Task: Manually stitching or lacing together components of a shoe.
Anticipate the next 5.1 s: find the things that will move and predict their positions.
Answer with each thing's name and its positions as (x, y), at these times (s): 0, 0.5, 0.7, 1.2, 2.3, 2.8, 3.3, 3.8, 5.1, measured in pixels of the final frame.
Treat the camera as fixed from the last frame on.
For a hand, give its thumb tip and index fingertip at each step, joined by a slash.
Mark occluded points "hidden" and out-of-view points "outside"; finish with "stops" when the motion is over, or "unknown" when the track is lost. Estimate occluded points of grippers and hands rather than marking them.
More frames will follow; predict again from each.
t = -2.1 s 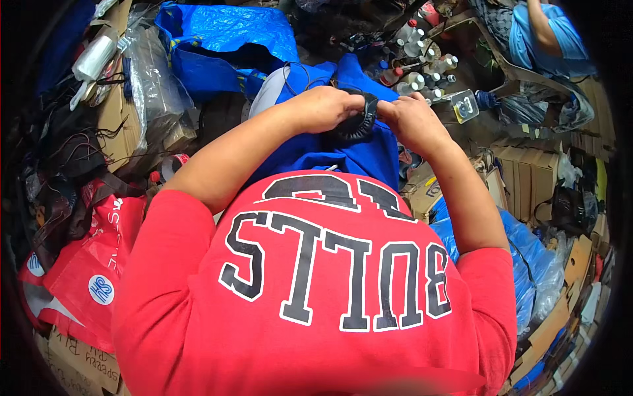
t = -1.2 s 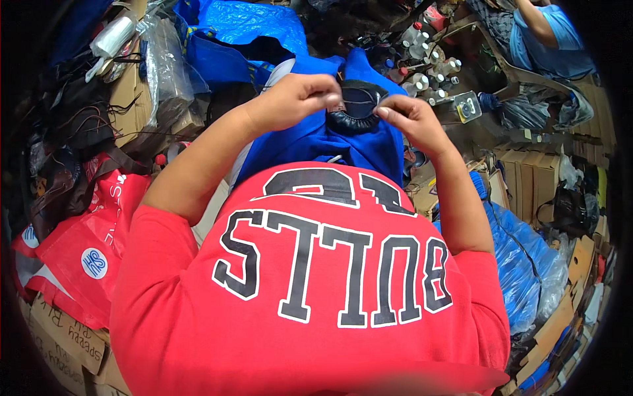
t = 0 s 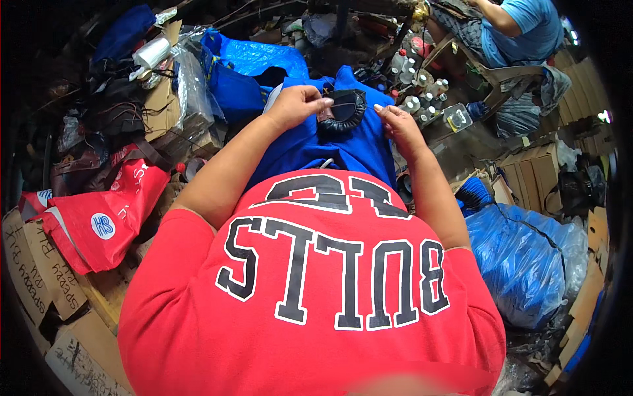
black and brown leather shoe upper: (343, 110) (343, 110) (343, 110) (362, 117) (361, 127) (364, 124) (360, 117) (360, 117) (363, 122)
long black stitching thread: (343, 104) (331, 101) (316, 100) (380, 102) (383, 121) (382, 117) (380, 119) (390, 124) (319, 90)
left hand: (329, 106)/(321, 107) (313, 98)/(304, 105) (288, 94)/(287, 99) (377, 108)/(378, 104) (371, 124)/(382, 123) (371, 113)/(373, 103) (336, 116)/(335, 112) (314, 60)/(313, 74) (348, 140)/(350, 130)
right hand: (376, 106)/(386, 121) (388, 113)/(397, 125) (401, 120)/(405, 133) (395, 110)/(393, 105) (394, 128)/(385, 123) (390, 117)/(385, 123) (431, 102)/(416, 108) (440, 114)/(434, 135) (382, 122)/(386, 129)

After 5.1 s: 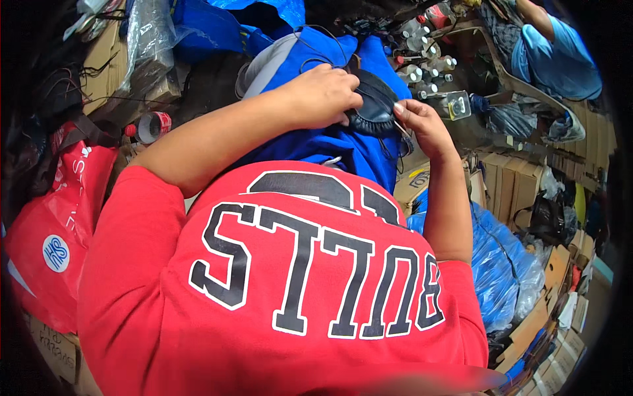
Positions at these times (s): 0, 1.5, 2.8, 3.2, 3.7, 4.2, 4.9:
long black stitching thread: (321, 46) (399, 130) (303, 31) stops
left hand: (346, 119)/(351, 108) (388, 104)/(393, 101) (390, 108)/(395, 110) (389, 107)/(394, 107) (385, 109)/(393, 110) (387, 113)/(398, 114) (382, 109)/(392, 109)
right hand: (394, 108)/(393, 115) (410, 122)/(404, 115) (405, 126)/(404, 117) (405, 130)/(401, 114) (405, 133)/(402, 119) (404, 130)/(399, 119) (398, 127)/(394, 116)

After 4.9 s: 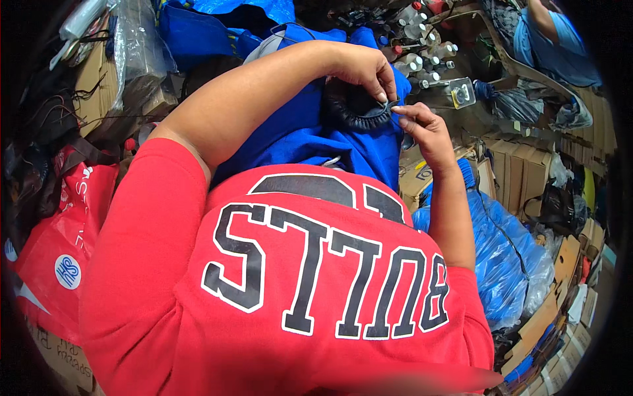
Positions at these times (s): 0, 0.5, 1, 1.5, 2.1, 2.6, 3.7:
long black stitching thread: (291, 31) (295, 31) (299, 49) (302, 44) (301, 43) (303, 42) (310, 43)
steel sewing needle: hidden hidden hidden hidden (374, 101) (394, 103) (406, 107)
left hand: (381, 104)/(392, 103) (367, 73)/(388, 74) (355, 95)/(364, 89) (359, 95)/(372, 95) (360, 101)/(376, 95) (375, 104)/(380, 94) (374, 101)/(376, 97)
right hand: (399, 122)/(394, 110) (394, 121)/(393, 109) (392, 128)/(389, 113) (401, 119)/(392, 109) (396, 125)/(388, 110) (396, 108)/(392, 98) (415, 133)/(414, 130)

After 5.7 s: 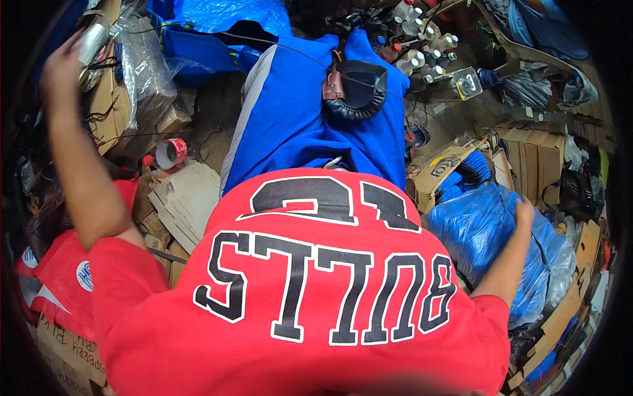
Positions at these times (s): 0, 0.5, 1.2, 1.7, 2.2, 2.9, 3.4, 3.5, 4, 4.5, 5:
black and brown leather shoe upper: (355, 90) (352, 97) (356, 105) (354, 110) (354, 94) (354, 94) (362, 91) (361, 95) (366, 100) (365, 111) (359, 107)
long black stitching thread: (272, 44) (287, 50) (297, 41) (288, 45) (363, 92) (396, 96) (271, 73) (273, 73) (270, 67) (266, 67) (268, 61)
right hand: (514, 195)/(517, 192) (406, 96)/(400, 89) (399, 114)/(393, 104) (388, 112)/(383, 108) (403, 102)/(402, 99) (453, 89)/(447, 109) (385, 73)/(386, 68) (374, 88)/(386, 89) (383, 95)/(395, 107) (390, 128)/(405, 142) (432, 124)/(435, 142)

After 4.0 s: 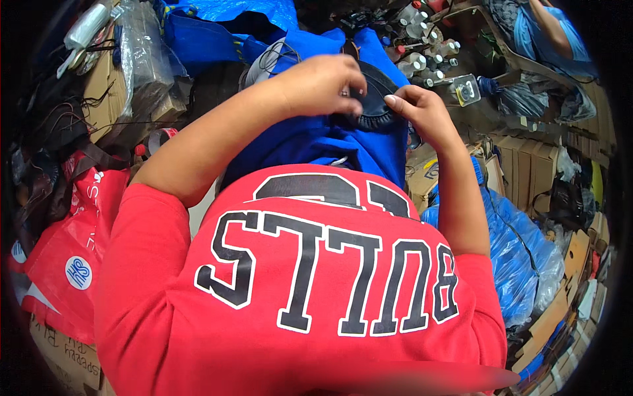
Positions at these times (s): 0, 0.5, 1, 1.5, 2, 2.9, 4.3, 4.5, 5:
black and brown leather shoe upper: (373, 100) (371, 111) (365, 106) (359, 105) (359, 106) (361, 104) (369, 106) stops
long black stitching thread: (277, 58) (274, 58) (279, 51) (396, 118) (396, 121) (274, 47) (293, 57) stops
left hand: (351, 106)/(356, 90) (390, 110)/(386, 98) (390, 106)/(380, 95) (384, 103)/(392, 100) (382, 104)/(391, 102) (386, 104)/(393, 103) (362, 99)/(373, 96) stops
right hand: (390, 96)/(400, 109) (395, 130)/(408, 145) (438, 130)/(440, 148) (411, 125)/(405, 111) (410, 127)/(404, 118) (405, 118)/(399, 110) (402, 122)/(393, 110) stops

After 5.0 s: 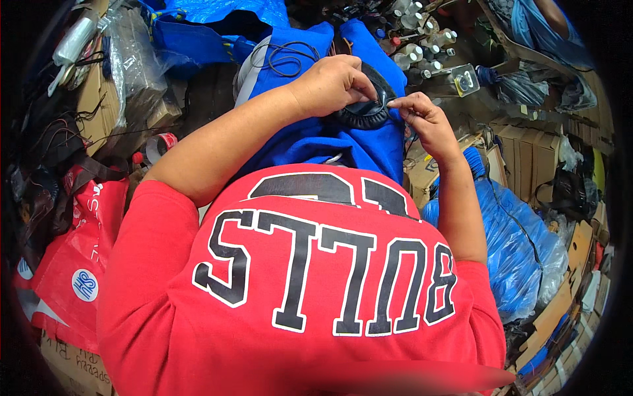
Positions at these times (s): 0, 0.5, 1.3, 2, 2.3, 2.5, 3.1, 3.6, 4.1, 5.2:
black and brown leather shoe upper: (365, 105) (367, 106) (367, 106) (368, 104) (366, 109) (364, 100) (377, 103) (368, 101) (357, 89) (357, 89)
long black stitching thread: (287, 59) (287, 60) (294, 57) (301, 67) (302, 57) (296, 58) (306, 60) (302, 58) (293, 79) (286, 41)
steel sewing needle: (385, 105) (384, 105) (383, 104) (374, 101) (370, 99) (367, 98) hidden hidden hidden hidden
steel sewing needle: hidden hidden hidden (391, 101) (393, 102) (394, 104) (410, 109) hidden hidden hidden
left hand: (359, 99)/(371, 96) (362, 100)/(373, 97) (364, 101)/(375, 98) (372, 104)/(374, 96) (364, 101)/(367, 93) (351, 96)/(352, 91) (374, 102)/(375, 98) (364, 101)/(362, 96) (241, 66)/(240, 65) (122, 28)/(122, 20)
right hand: (400, 114)/(390, 107) (400, 115)/(389, 107) (394, 123)/(385, 108) (391, 114)/(385, 100) (390, 109)/(390, 105) (405, 109)/(404, 109) (436, 97)/(439, 95) (398, 111)/(397, 106) (433, 120)/(433, 121) (476, 164)/(478, 155)

